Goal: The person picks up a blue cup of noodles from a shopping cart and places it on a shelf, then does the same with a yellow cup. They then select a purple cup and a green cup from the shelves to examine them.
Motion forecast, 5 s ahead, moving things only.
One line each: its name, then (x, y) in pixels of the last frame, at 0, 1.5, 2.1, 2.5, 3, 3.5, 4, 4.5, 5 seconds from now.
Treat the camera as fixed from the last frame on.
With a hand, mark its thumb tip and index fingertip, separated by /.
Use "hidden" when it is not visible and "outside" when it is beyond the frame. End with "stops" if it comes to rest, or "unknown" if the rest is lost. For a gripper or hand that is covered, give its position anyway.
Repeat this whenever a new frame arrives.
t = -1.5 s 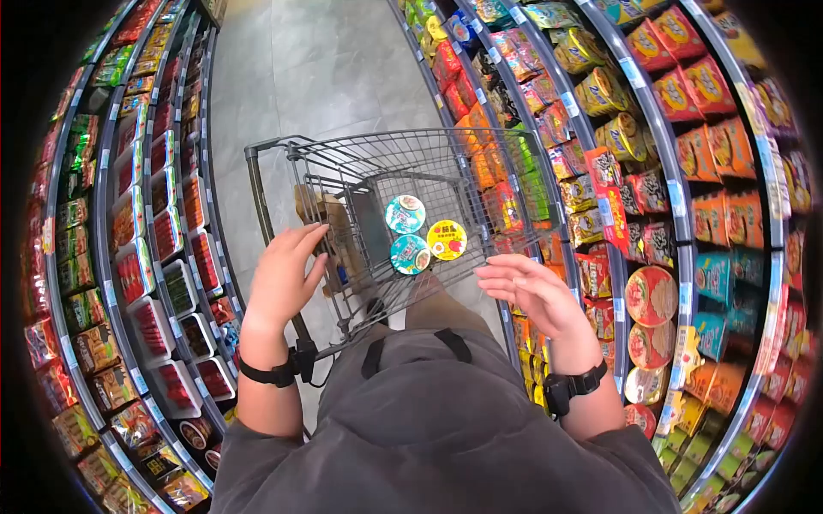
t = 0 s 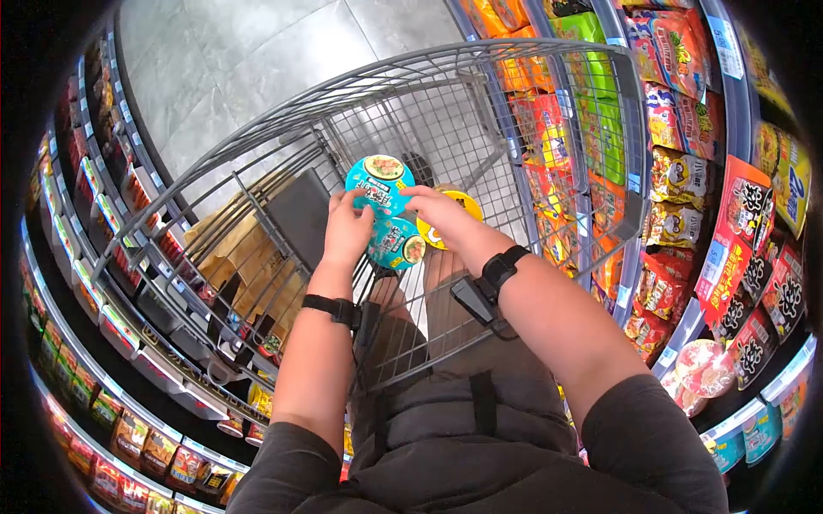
teal noodle cup: (381, 185) outside outside outside outside outside hidden hidden hidden
left hand: (368, 208)/(363, 193) outside outside outside outside outside unknown
right hand: (405, 206)/(396, 193) outside outside outside outside/(660, 505) outside/(688, 509) outside/(726, 499) unknown

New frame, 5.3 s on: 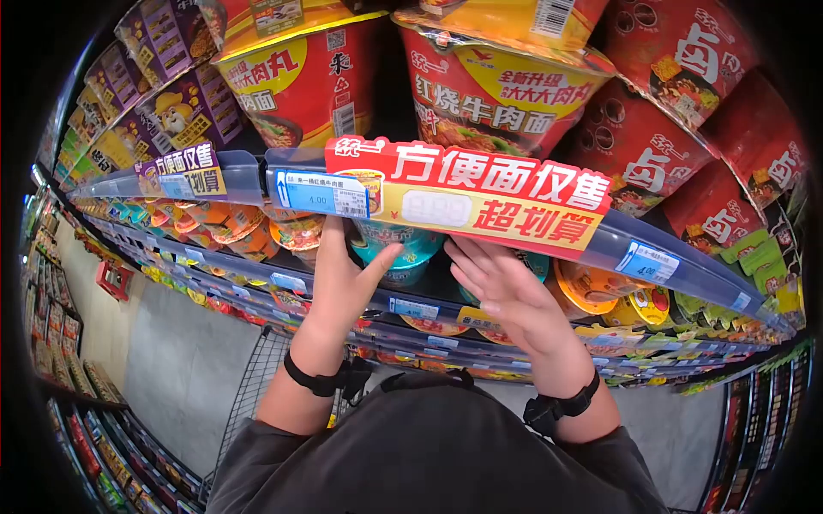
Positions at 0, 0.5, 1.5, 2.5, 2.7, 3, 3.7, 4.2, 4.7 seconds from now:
teal noodle cup: (396, 240) (400, 210) stops
teal noodle cup: hidden hidden (325, 457) (325, 457) (325, 457) (325, 457) (323, 453) (315, 451) (294, 440)
left hand: (389, 249)/(359, 201) (377, 330)/(344, 288) outside/(219, 505) outside outside (249, 496)/(235, 487) (317, 453)/(317, 453) (316, 454)/(316, 453) (295, 446)/(293, 443)
right hand: (481, 308)/(465, 231) (550, 401)/(519, 361) (430, 469)/(410, 457) outside/(270, 513) (270, 494)/(268, 491) (277, 457)/(278, 459) (331, 455)/(335, 456) (317, 455)/(323, 455) (303, 443)/(305, 442)

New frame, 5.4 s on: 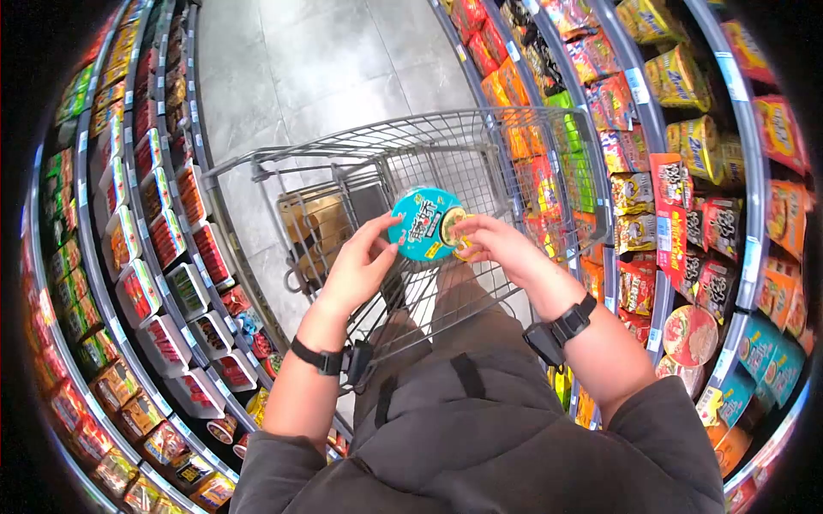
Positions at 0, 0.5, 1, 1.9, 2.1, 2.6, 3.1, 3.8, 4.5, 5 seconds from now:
teal noodle cup: (427, 225) (369, 401) outside (635, 507) (652, 505) (670, 494) (716, 476) (744, 426) (742, 422) (751, 421)
left hand: (395, 249)/(398, 219) (322, 440)/(298, 396) outside/(396, 470) outside/(671, 456) outside/(686, 465) (646, 513)/(696, 465) (700, 492)/(732, 458) (728, 433)/(765, 398) (734, 423)/(761, 402) (727, 431)/(760, 420)
right hand: (470, 234)/(455, 228) (457, 362)/(449, 376) (533, 513)/outside (627, 503)/(635, 482) (634, 504)/(655, 476) (643, 510)/(666, 480) (674, 507)/(702, 477) (713, 480)/(737, 450) (712, 474)/(733, 445) (675, 496)/(697, 475)

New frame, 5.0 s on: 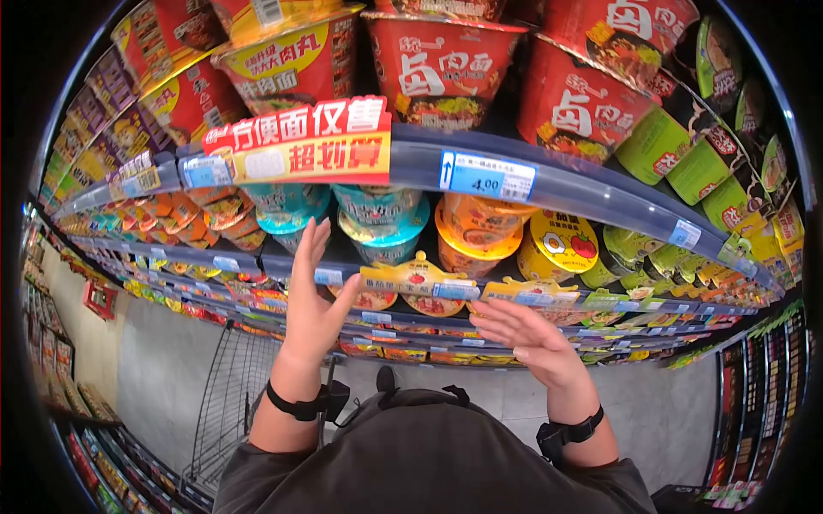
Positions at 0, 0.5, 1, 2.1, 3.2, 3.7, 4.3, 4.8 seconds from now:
yellow noodle cup: hidden hidden (295, 418) (295, 418) (295, 418) (295, 418) (289, 417) (261, 430)
left hand: (354, 279)/(309, 218) (323, 409)/(294, 375) (279, 456)/(249, 435) outside (206, 496)/(189, 486) (270, 442)/(269, 438) (284, 426)/(290, 425) (259, 442)/(260, 439)
right hand: (516, 356)/(492, 300) (524, 395)/(494, 367) (496, 407)/(467, 381) outside/(259, 502) (214, 423)/(214, 423) (274, 402)/(279, 403) (290, 414)/(297, 416) (264, 425)/(272, 427)

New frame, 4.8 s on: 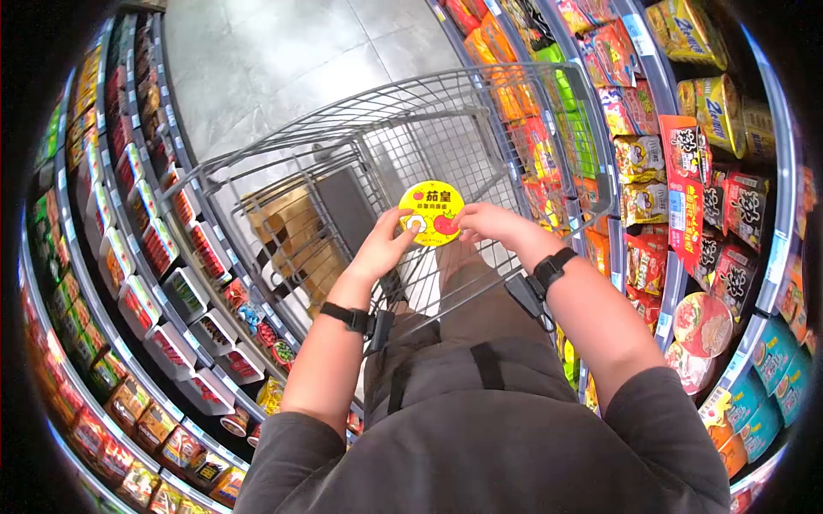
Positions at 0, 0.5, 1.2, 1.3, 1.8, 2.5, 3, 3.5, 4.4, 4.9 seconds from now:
yellow noodle cup: (432, 213) (352, 342) outside outside outside outside outside outside (700, 476) (701, 472)
left hand: (415, 229)/(409, 214) (314, 373)/(295, 327) outside outside outside outside outside outside/(659, 511) (680, 486)/(710, 464) (694, 475)/(716, 459)
right hand: (455, 222)/(451, 225) (411, 340)/(407, 342) outside outside outside outside outside outside (662, 505)/(685, 493) (676, 493)/(695, 480)

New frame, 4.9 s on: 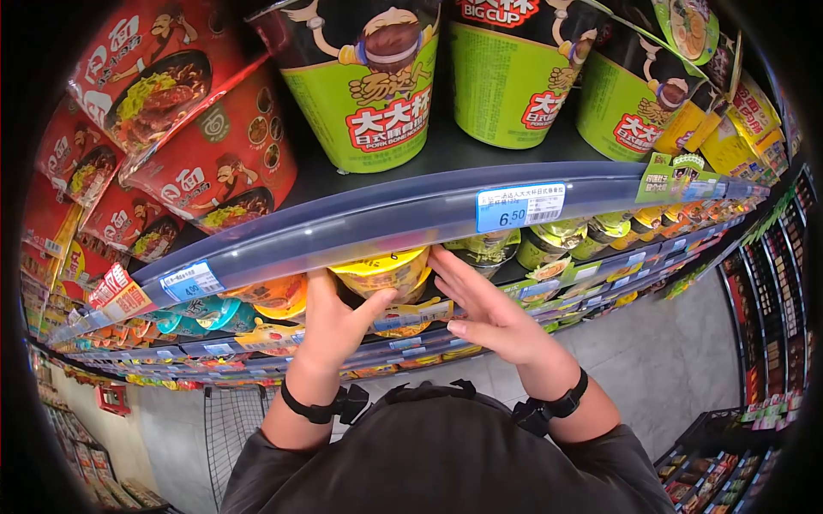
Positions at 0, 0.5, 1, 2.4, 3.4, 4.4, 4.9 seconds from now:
yellow noodle cup: (381, 274) (387, 271) (374, 248) (374, 248) (374, 248) (374, 248) hidden
gray wire shopping cart: (238, 430) (238, 430) (238, 430) (238, 430) (238, 430) (266, 503) (301, 493)
left hand: (393, 292)/(348, 242) (391, 279)/(357, 239) (358, 354)/(338, 304) unknown
right hand: (451, 327)/(440, 249) (453, 328)/(439, 252) (517, 388)/(484, 347) outside/(426, 505) outside (286, 433)/(290, 427) (295, 397)/(294, 383)

